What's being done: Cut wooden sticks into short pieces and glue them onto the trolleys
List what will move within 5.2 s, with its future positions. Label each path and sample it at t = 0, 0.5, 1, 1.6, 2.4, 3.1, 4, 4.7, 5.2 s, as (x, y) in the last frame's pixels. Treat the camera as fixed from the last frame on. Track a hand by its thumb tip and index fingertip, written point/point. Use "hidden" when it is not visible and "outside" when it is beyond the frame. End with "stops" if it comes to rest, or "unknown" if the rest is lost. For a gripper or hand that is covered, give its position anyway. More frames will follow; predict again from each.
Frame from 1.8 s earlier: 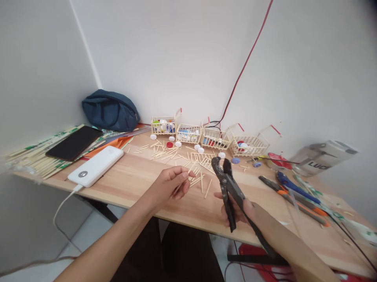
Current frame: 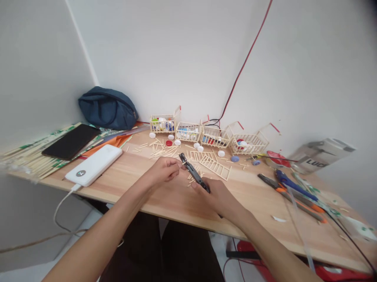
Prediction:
black cutting pliers: (197, 176) (163, 169) (157, 168) (156, 167) (151, 159) (197, 144) (242, 149) (244, 148) (231, 150)
short wooden stick: (183, 164) (153, 158) (148, 160) (147, 160) (142, 154) hidden hidden hidden hidden
bunch of short wooden sticks: (191, 178) (191, 178) (191, 178) (191, 178) (191, 178) (191, 178) (205, 177) (197, 179) (197, 179)
left hand: (185, 168)/(185, 172) (153, 161)/(149, 170) (146, 161)/(144, 171) (145, 162)/(143, 172) (141, 156)/(141, 164) (153, 160)/(155, 163) (201, 179)/(200, 180) (95, 142)/(100, 138) (53, 171)/(56, 174)
right hand: (192, 183)/(199, 194) (163, 176)/(169, 183) (156, 176)/(164, 182) (155, 175)/(162, 182) (152, 168)/(160, 171) (191, 149)/(194, 164) (232, 148)/(222, 156) (233, 149)/(226, 154) (223, 151)/(221, 155)

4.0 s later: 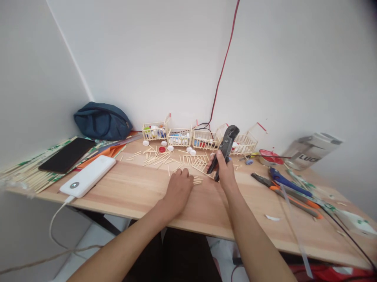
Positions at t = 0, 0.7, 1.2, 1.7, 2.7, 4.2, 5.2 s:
black cutting pliers: (224, 150) (227, 150) (216, 152) (224, 151) (215, 154) (242, 188) (242, 188)
clear and green chopstick wrapper: hidden hidden hidden hidden (67, 138) (197, 152) (189, 167)
long wooden chopstick: hidden hidden hidden hidden (63, 140) (198, 147) (183, 150)
long wooden chopstick: hidden hidden hidden hidden (68, 141) (200, 150) (186, 152)
left hand: (192, 183)/(192, 184) (86, 154)/(91, 150) (49, 185)/(52, 188) (52, 180)/(56, 183) (57, 162)/(65, 162) (188, 161)/(190, 168) (176, 146)/(180, 147)
right hand: (217, 150)/(211, 158) (219, 151)/(214, 157) (210, 154)/(210, 158) (217, 152)/(214, 157) (209, 159)/(214, 169) (218, 132)/(207, 137) (185, 150)/(184, 164)

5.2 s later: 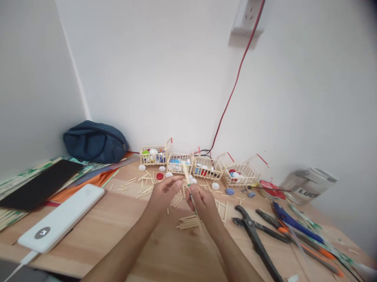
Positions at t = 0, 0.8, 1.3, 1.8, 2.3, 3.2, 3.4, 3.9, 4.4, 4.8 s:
clear and green chopstick wrapper: (195, 208) (279, 220) (316, 225) hidden hidden hidden hidden hidden hidden hidden
long wooden chopstick: (190, 188) (171, 189) (173, 205) (174, 219) (172, 217) (123, 219) (114, 219) stops
long wooden chopstick: (191, 188) (172, 188) (173, 204) (177, 218) (175, 216) (201, 198) (206, 194) (206, 194) (201, 198) (186, 210)
short wooden stick: hidden hidden hidden hidden hidden hidden hidden hidden (187, 194) (183, 184)
left hand: (181, 181)/(184, 180) (163, 172)/(164, 177) (173, 179)/(172, 181) (182, 188)/(179, 192) (182, 187)/(177, 195) (137, 195)/(140, 196) (175, 207)/(180, 209) (191, 215)/(193, 216) (185, 198)/(188, 198) (187, 182)/(184, 182)

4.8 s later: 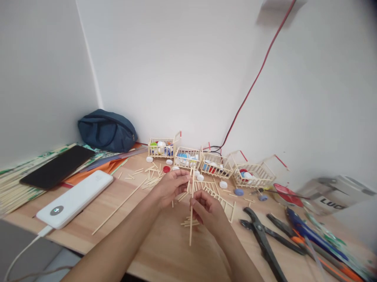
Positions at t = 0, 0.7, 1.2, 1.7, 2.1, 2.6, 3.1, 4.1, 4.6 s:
long wooden chopstick: (192, 206) (190, 206) (192, 219) (187, 219) (187, 224) (196, 205) (198, 201) (199, 196) (185, 193)
short wooden stick: (190, 179) (192, 179) (200, 191) (201, 193) (202, 199) (213, 192) (213, 191) (210, 190) (219, 196)
left hand: (195, 177)/(191, 177) (196, 179)/(191, 175) (204, 193)/(203, 192) (203, 196)/(205, 197) (206, 198)/(207, 203) (208, 200)/(206, 203) (205, 198)/(200, 199) (202, 195)/(197, 198) (192, 186)/(190, 186)
right hand: (190, 198)/(194, 204) (188, 201)/(191, 207) (203, 190)/(202, 177) (206, 188)/(203, 184) (208, 188)/(206, 192) (223, 184)/(220, 185) (223, 184)/(221, 183) (223, 185)/(219, 183) (232, 192)/(230, 195)

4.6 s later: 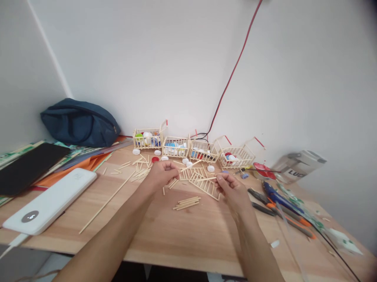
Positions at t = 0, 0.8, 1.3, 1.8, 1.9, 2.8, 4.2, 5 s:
long wooden chopstick: (174, 180) (189, 174) (190, 173) (190, 174) (190, 173) (139, 143) (162, 151) (175, 164)
short wooden stick: (207, 179) (196, 140) (195, 141) (195, 141) (195, 141) (167, 142) (188, 192) (187, 195)
left hand: (181, 173)/(179, 173) (185, 176)/(183, 176) (186, 176)/(183, 177) (186, 176)/(184, 176) (186, 176)/(183, 176) (141, 142)/(139, 144) (164, 152)/(161, 154) (175, 167)/(173, 167)
right hand: (218, 174)/(216, 177) (199, 143)/(200, 145) (195, 143)/(194, 144) (195, 143)/(193, 143) (197, 141)/(195, 141) (170, 138)/(170, 140) (194, 182)/(196, 186) (229, 198)/(235, 184)

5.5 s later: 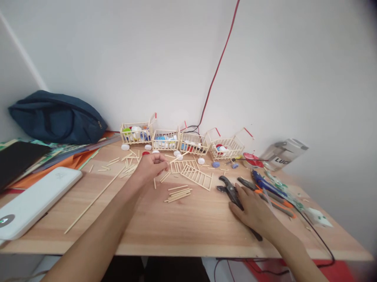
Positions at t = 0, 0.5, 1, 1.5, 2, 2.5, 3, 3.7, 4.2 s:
black cutting pliers: (237, 202) (237, 202) (242, 202) (241, 194) (193, 185) (184, 179) stops
left hand: (169, 165)/(169, 165) (169, 165)/(168, 164) (170, 165)/(169, 165) (174, 163)/(170, 165) (172, 158)/(168, 160) (172, 162)/(169, 162) stops
right hand: (233, 201)/(234, 185) (235, 208)/(236, 188) (245, 207)/(241, 189) (237, 195)/(228, 189) (190, 191)/(185, 187) (179, 186)/(180, 180) (181, 187)/(185, 173) (182, 186)/(185, 177) (180, 185)/(182, 183)

